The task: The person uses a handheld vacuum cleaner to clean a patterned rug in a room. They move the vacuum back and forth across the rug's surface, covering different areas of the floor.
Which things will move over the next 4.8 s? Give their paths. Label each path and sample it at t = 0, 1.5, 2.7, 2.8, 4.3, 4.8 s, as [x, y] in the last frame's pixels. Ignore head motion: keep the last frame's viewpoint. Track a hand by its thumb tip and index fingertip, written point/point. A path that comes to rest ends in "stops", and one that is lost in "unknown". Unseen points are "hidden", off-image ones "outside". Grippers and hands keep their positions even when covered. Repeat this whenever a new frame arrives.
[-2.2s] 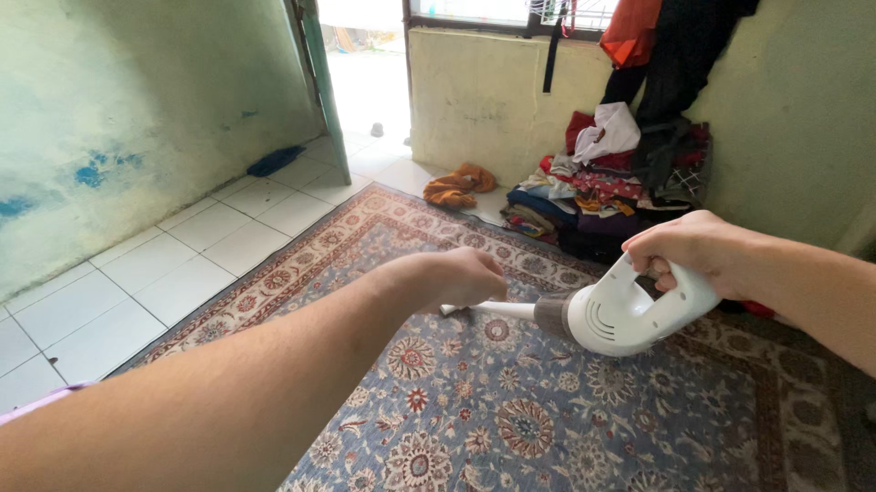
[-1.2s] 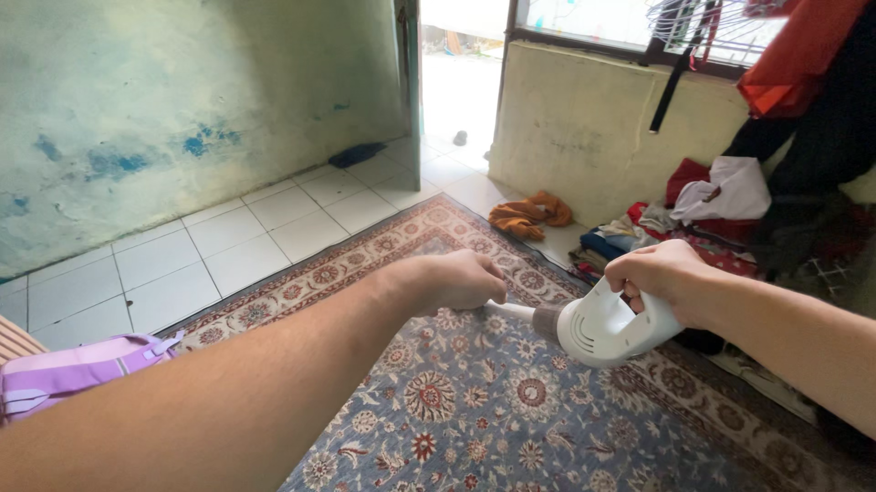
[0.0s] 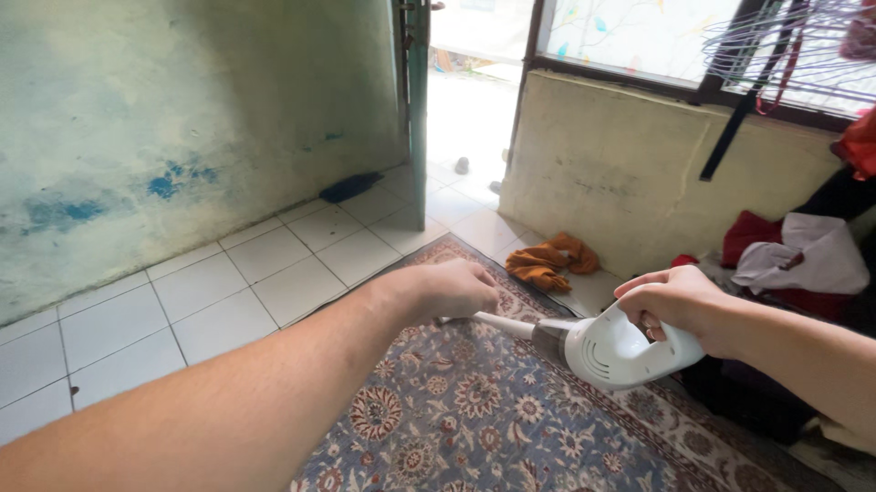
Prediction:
white handheld stick vacuum cleaner: [567, 344] [542, 224] [598, 390] [623, 419] hidden hidden
left hand: [488, 304]/[494, 304] [486, 225]/[477, 223] [493, 375]/[491, 357] [509, 396]/[507, 368] unknown
right hand: [627, 312]/[616, 300] [569, 190]/[558, 188] [662, 363]/[645, 342] [700, 395]/[678, 372] unknown

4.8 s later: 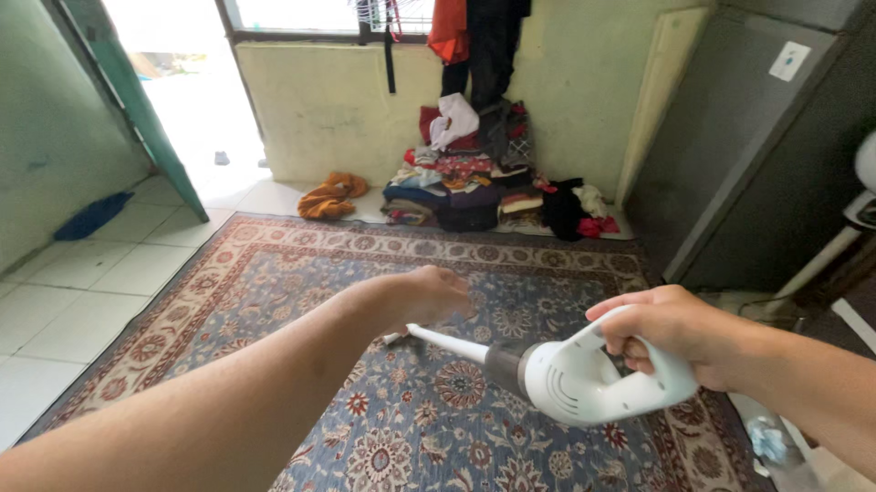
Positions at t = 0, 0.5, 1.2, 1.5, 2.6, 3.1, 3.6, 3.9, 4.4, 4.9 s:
white handheld stick vacuum cleaner: [524, 373] [570, 339] [513, 255] [488, 243] [426, 176] [378, 173] [316, 166] [283, 177] [273, 190] [340, 195]
left hand: [467, 315]/[466, 314] [472, 304]/[466, 289] [436, 260]/[431, 254] [406, 256]/[401, 253] [304, 169]/[309, 169] [272, 169]/[271, 173] [248, 171]/[238, 176] [250, 177]/[236, 186] [262, 188]/[250, 199] [308, 197]/[291, 206]
right hand: [602, 333]/[589, 323] [678, 285]/[665, 278] [578, 212]/[560, 211] [541, 201]/[524, 201] [494, 119]/[472, 128] [441, 120]/[421, 131] [359, 123]/[340, 133] [316, 147]/[295, 155] [292, 175]/[272, 182] [360, 180]/[341, 187]

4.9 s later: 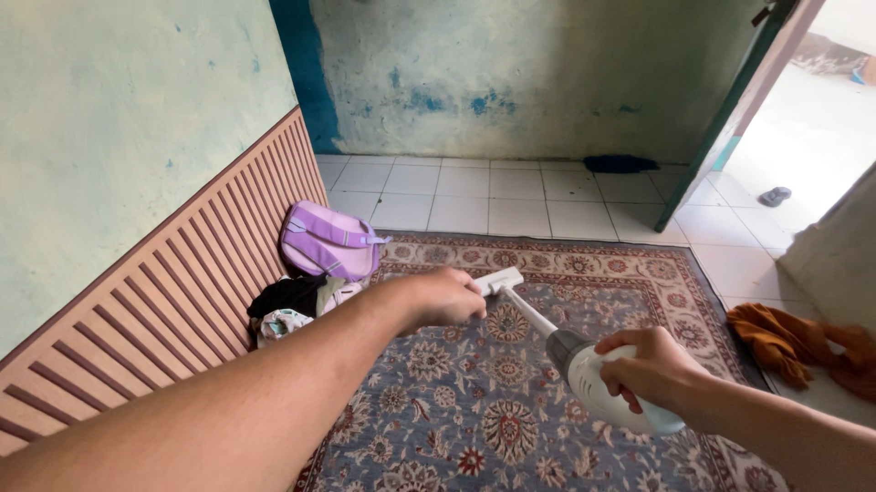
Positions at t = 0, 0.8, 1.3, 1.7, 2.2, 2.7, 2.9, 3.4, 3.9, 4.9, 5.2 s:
white handheld stick vacuum cleaner: [575, 361] outside [559, 469] [518, 366] [474, 286] [449, 253] [443, 244] [404, 224] [392, 269] outside outside
left hand: [480, 318]/[482, 305] [400, 468]/[421, 429] [424, 382]/[435, 356] [419, 319]/[421, 301] [368, 285]/[373, 278] [366, 259]/[365, 253] [357, 249]/[356, 244] [321, 206]/[331, 207] [341, 227]/[359, 226] [284, 481]/[350, 449] [281, 407]/[338, 390]
right hand: [614, 384]/[600, 357] outside outside/[625, 483] [581, 392]/[554, 366] [497, 286]/[489, 275] [468, 255]/[457, 245] [460, 244]/[453, 235] [434, 223]/[425, 219] [437, 279]/[430, 265] outside outside

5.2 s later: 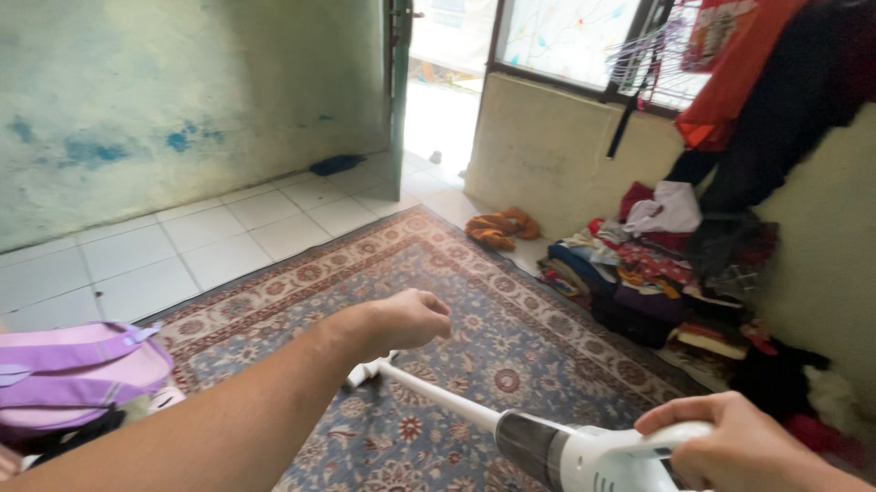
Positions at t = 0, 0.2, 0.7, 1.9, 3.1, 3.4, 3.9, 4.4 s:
white handheld stick vacuum cleaner: [543, 450] [477, 414] [324, 358] [327, 224] [307, 187] [287, 177] [264, 162] [270, 142]
left hand: [443, 336]/[443, 318] [392, 324]/[396, 313] [236, 279]/[252, 274] [254, 173]/[256, 175] [262, 142]/[265, 144] [238, 133]/[242, 137] [203, 118]/[209, 123] [211, 105]/[214, 111]
right hand: [688, 469]/[643, 436] [581, 419]/[556, 390] [378, 358]/[380, 341] [361, 212]/[359, 210] [336, 181]/[334, 180] [316, 173]/[316, 172] [289, 156]/[291, 158] [295, 136]/[293, 134]

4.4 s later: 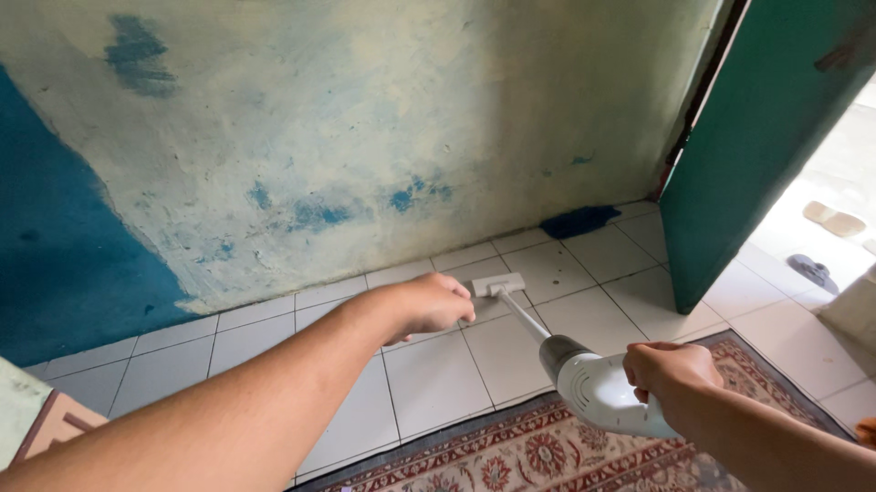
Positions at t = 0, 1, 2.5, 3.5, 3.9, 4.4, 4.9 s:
white handheld stick vacuum cleaner: [567, 365] [594, 281] [505, 304] [559, 223] [525, 245] [445, 303] [409, 314]
left hand: [471, 319]/[469, 307] [500, 207]/[506, 208] [422, 210]/[438, 212] [483, 147]/[495, 153] [488, 148]/[507, 156] [438, 167]/[460, 178] [424, 189]/[440, 202]
right hand: [635, 374]/[627, 359] [691, 272]/[683, 261] [570, 336]/[576, 344] [621, 225]/[626, 227] [582, 255]/[602, 256] [434, 340]/[471, 362] [368, 360]/[406, 388]

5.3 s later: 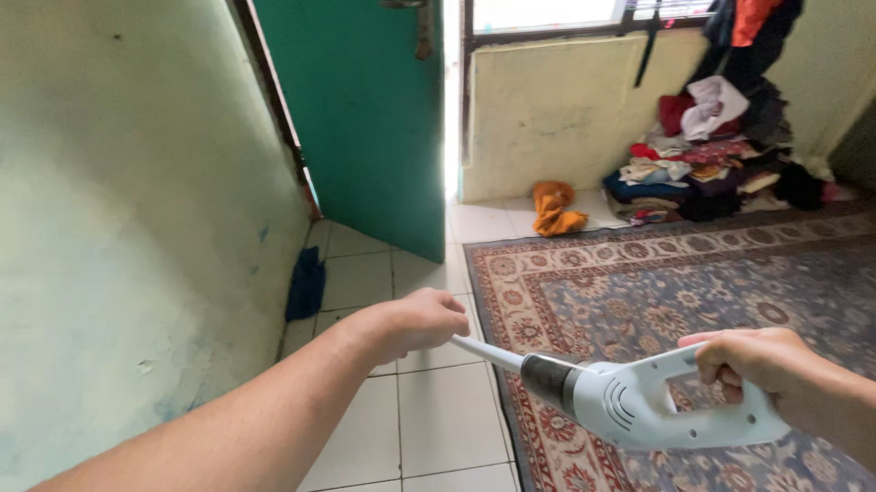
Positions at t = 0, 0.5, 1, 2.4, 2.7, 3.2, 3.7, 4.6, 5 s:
white handheld stick vacuum cleaner: [561, 385] [483, 327] [420, 336] [470, 465] outside outside [513, 418] [618, 327] [670, 312]
left hand: [464, 332]/[464, 322] [397, 293]/[403, 288] [341, 274]/[360, 268] [397, 360]/[420, 362] [436, 372]/[462, 365] [446, 348]/[471, 346] [435, 317]/[457, 315] [531, 261]/[543, 260] [586, 239]/[592, 242]
right hand: [708, 372]/[687, 352] [579, 308]/[569, 291] [511, 330]/[509, 313] outside outside outside [589, 474]/[599, 491] [683, 344]/[695, 349] [751, 326]/[767, 335]

